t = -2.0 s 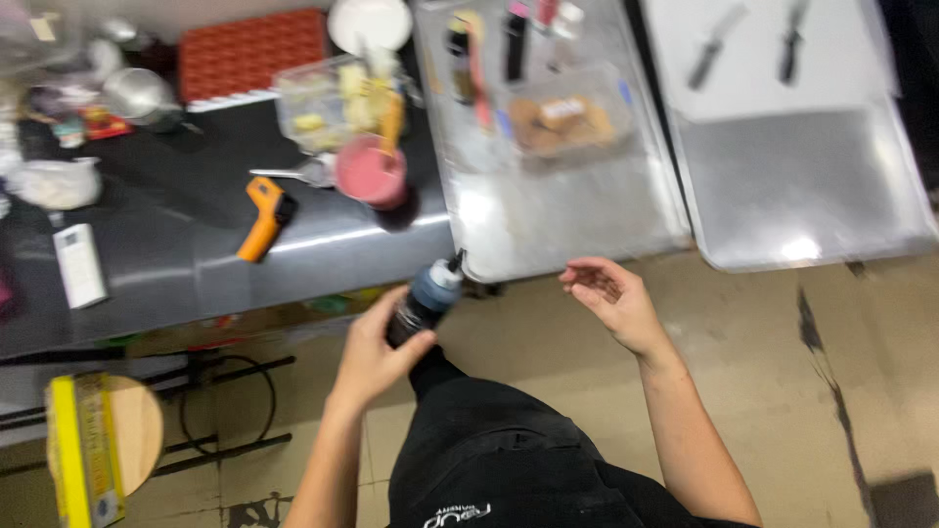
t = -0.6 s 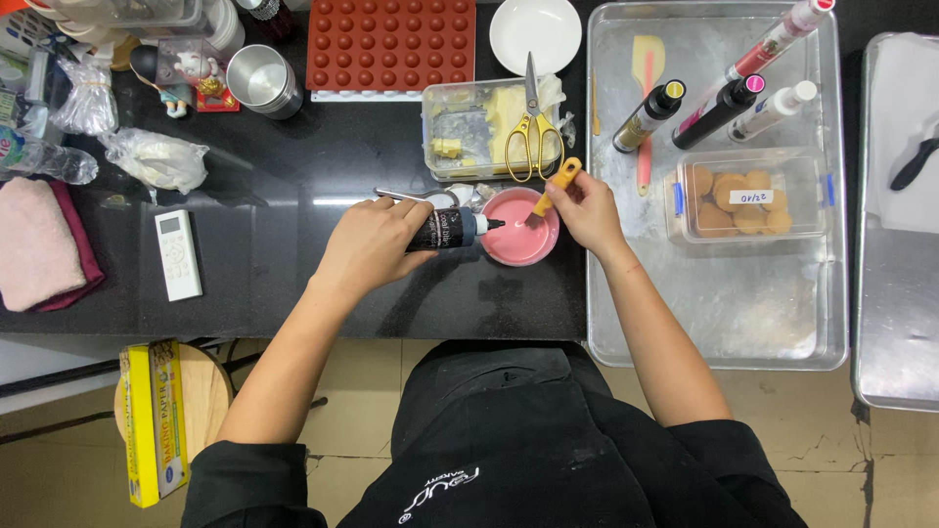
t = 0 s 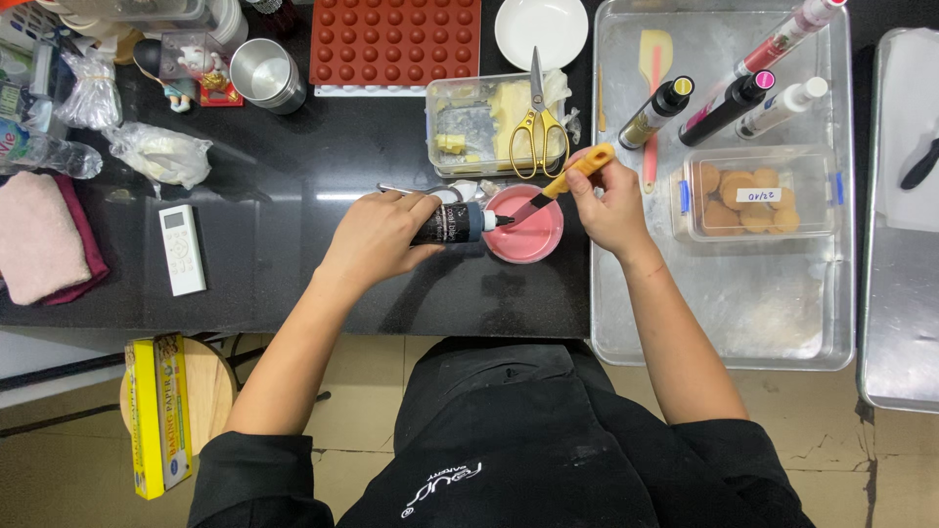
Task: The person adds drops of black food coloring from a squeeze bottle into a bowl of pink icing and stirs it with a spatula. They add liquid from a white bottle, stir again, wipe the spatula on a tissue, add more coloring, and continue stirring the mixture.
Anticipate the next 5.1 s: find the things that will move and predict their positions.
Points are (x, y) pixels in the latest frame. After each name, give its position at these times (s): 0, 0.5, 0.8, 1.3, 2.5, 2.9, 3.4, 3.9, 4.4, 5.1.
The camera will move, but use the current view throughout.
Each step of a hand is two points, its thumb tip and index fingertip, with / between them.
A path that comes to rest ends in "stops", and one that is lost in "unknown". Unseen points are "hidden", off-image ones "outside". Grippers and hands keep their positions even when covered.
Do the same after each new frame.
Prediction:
dark food coloring squeeze bottle with nozzle: (445, 223) (444, 221) (446, 218) (451, 213) (450, 210) (451, 210) (450, 211) (448, 205) (438, 189) (327, 178)
small spatula with yellow handle: (560, 185) (558, 185) (560, 185) (558, 187) (554, 186) (553, 186) (553, 187) (560, 189) (541, 214) (543, 210)
left hand: (439, 253)/(432, 203) (439, 251)/(433, 201) (441, 248)/(433, 200) (445, 243)/(436, 195) (443, 239)/(434, 195) (444, 239)/(436, 196) (442, 239)/(437, 194) (442, 234)/(434, 186) (442, 220)/(425, 173) (358, 179)/(322, 162)
right hand: (568, 170)/(569, 164) (567, 165)/(564, 163) (569, 164)/(567, 163) (563, 169)/(562, 167) (555, 177)/(555, 173) (553, 179)/(552, 173) (553, 179)/(553, 174) (558, 180)/(560, 173) (541, 218)/(540, 212) (548, 209)/(548, 204)

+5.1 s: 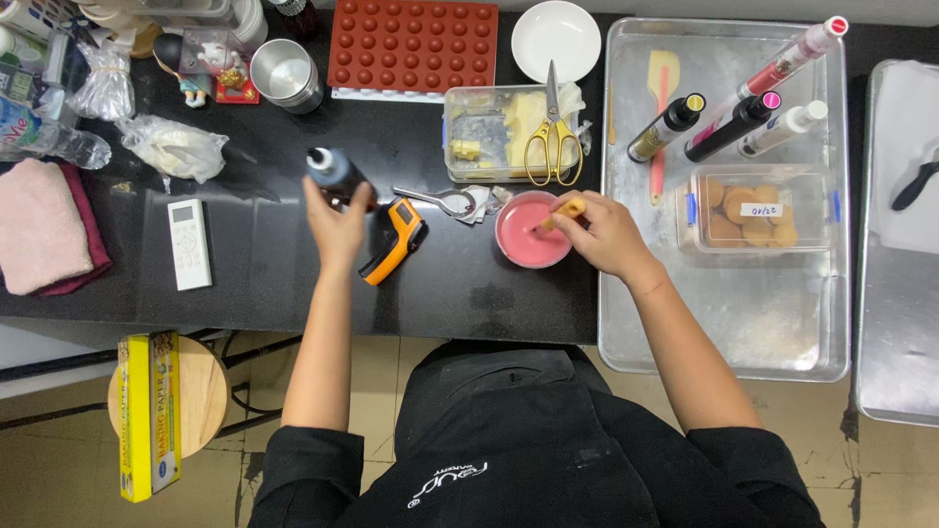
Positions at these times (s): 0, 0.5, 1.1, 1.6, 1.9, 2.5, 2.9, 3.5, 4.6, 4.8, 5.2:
dark food coloring squeeze bottle with nozzle: (339, 179) (312, 194) stops
small spatula with yellow handle: (559, 217) (554, 230) (571, 230) (568, 233) (588, 225) (592, 219) (590, 225) (584, 222) (628, 240) (603, 227) (634, 256)
left hand: (369, 182)/(334, 164) (339, 184)/(289, 173) (514, 276)/(486, 225) (551, 260)/(525, 199) (544, 263)/(529, 201) (542, 265)/(524, 199) (543, 266)/(526, 201) (539, 262)/(523, 197) (538, 259)/(513, 195) stops
right hand: (557, 219)/(556, 213) (554, 239)/(547, 231) (562, 234)/(563, 228) (560, 239)/(559, 232) (585, 230)/(582, 223) (598, 197)/(590, 199) (590, 204)/(583, 205) (589, 201)/(578, 201) (655, 238)/(656, 237) (622, 216)/(619, 217) (671, 251)/(663, 253)

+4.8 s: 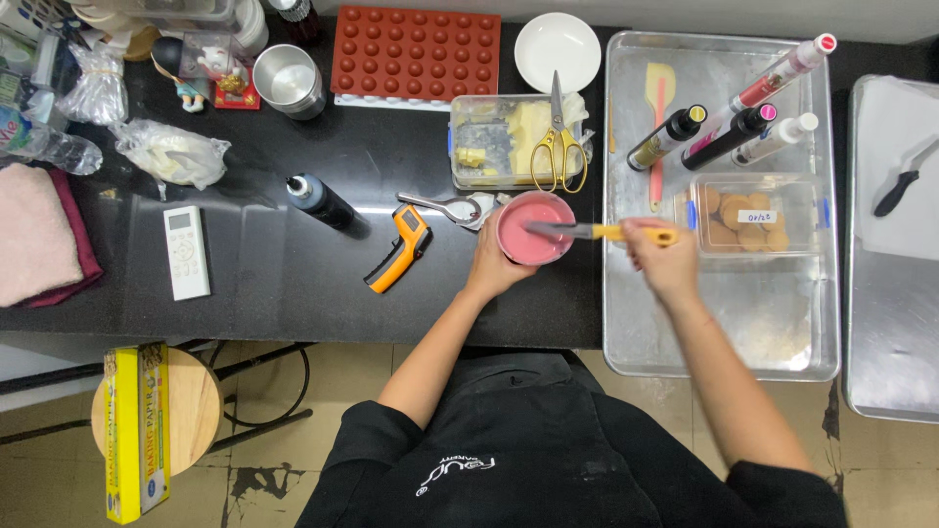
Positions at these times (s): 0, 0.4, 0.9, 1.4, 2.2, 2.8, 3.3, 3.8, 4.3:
small spatula with yellow handle: (605, 232) (634, 260) (571, 259) (620, 291) (588, 236) (572, 214) (561, 216) (555, 225) (564, 225)
right hand: (624, 221)/(619, 222) (671, 254)/(662, 256) (582, 294)/(575, 273) (640, 327)/(627, 307) (597, 221)/(599, 220) (561, 218)/(561, 214) (548, 221)/(551, 215) (551, 225)/(551, 219) (554, 224)/(555, 222)

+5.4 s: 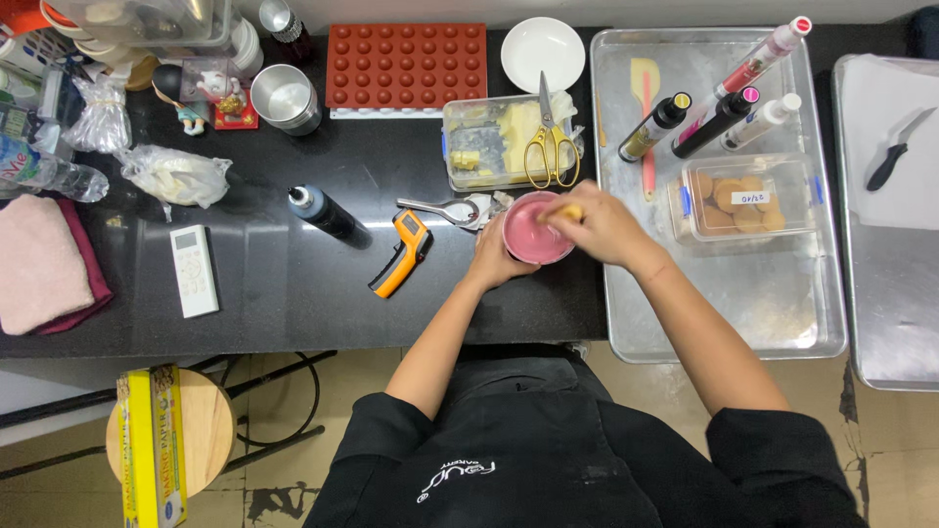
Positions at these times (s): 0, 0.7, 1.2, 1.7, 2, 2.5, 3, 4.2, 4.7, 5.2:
bowl of pink icing: (538, 229) (538, 230) (537, 231) (538, 230) (538, 232) (539, 232) (539, 231) (539, 231) (551, 242) (565, 254)
small spatula with yellow handle: (562, 214) (572, 225) (585, 221) (577, 210) (570, 229) (564, 219) (572, 215) (592, 224) (655, 233) (613, 271)
left hand: (544, 270)/(524, 200) (542, 270)/(525, 202) (542, 269)/(524, 202) (542, 271)/(525, 202) (543, 272)/(525, 202) (545, 270)/(526, 201) (544, 270)/(524, 201) (547, 271)/(522, 200) (552, 287)/(529, 211) (560, 280)/(536, 221)
right hand: (556, 222)/(550, 216) (570, 213)/(564, 211) (576, 209)/(569, 207) (571, 213)/(564, 211) (569, 218)/(563, 214) (552, 221)/(550, 219) (558, 211)/(554, 211) (587, 216)/(581, 215) (695, 230)/(688, 225) (623, 275)/(618, 267)

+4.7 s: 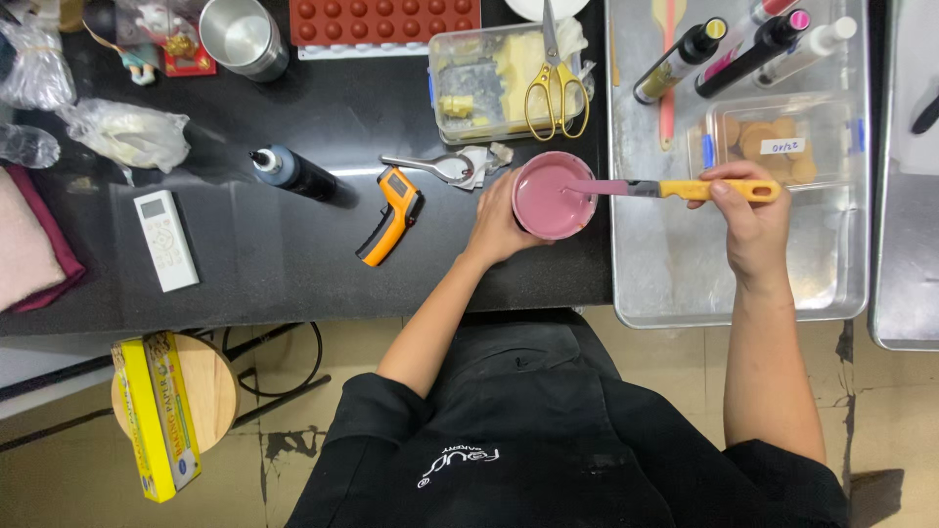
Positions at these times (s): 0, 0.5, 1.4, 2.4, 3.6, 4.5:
small spatula with yellow handle: (669, 188) (619, 227) (640, 201) (550, 249) stops
stained white tissue: (469, 170) (469, 170) (469, 170) (469, 170) (476, 167) (489, 198)
metal spoon: (431, 166) (431, 166) (431, 166) (431, 166) (431, 166) (462, 192)
left hand: (554, 245)/(529, 162) (563, 237)/(537, 174) (570, 242)/(540, 175) (566, 230)/(538, 184) (480, 198)/(478, 183) (480, 191)/(476, 165)
right hand: (714, 185)/(707, 178) (631, 233)/(626, 224) (646, 207)/(641, 195) (608, 192)/(609, 175) (697, 156)/(663, 161) (631, 170)/(596, 175)

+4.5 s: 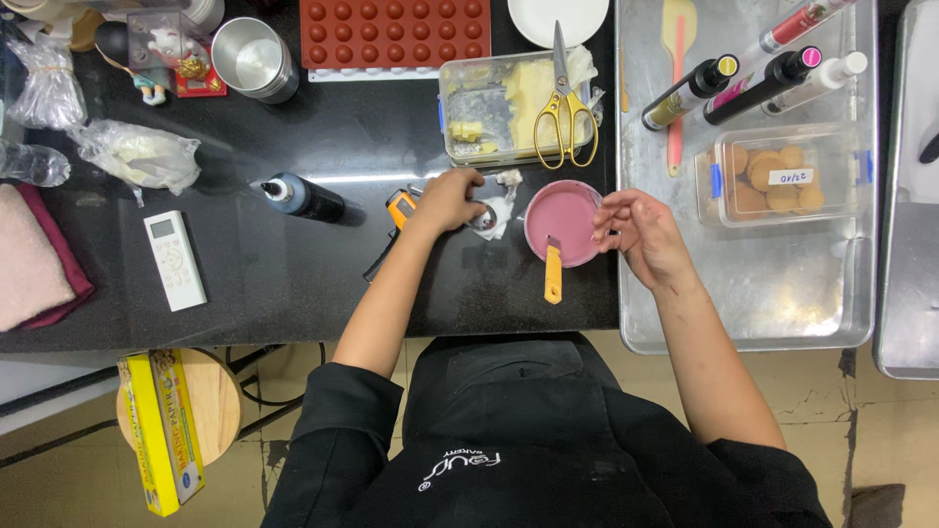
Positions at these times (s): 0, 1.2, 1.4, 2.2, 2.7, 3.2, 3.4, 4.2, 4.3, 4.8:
small spatula with yellow handle: (553, 270) (553, 270) (553, 270) (567, 263) (589, 234) (655, 211) stops
stained white tissue: (496, 217) (500, 242) (499, 242) (496, 211) stops
metal spoon: (469, 213) (484, 240) (486, 239) (479, 210) (454, 201) stops
tall black bottle with pink-topped cap: (759, 87) (759, 87) (759, 87) (759, 87) (759, 87) (759, 87) (757, 87) (646, 236) (645, 242) (636, 246)
left hand: (486, 209)/(483, 183) (487, 230)/(486, 221) (491, 228)/(493, 221) (479, 199)/(486, 194) (492, 222)/(503, 210) (493, 271)/(498, 234) (489, 276)/(490, 248) (598, 240)/(612, 197) (603, 244)/(619, 204) (590, 234)/(613, 197)
right hand: (639, 196)/(603, 199) (504, 246)/(521, 233) (511, 230)/(527, 229) (576, 280)/(558, 262) (581, 239)/(576, 230) (739, 112)/(792, 82) (723, 72)/(793, 47) (615, 261)/(631, 204) (611, 266)/(627, 209) (605, 263)/(626, 208)

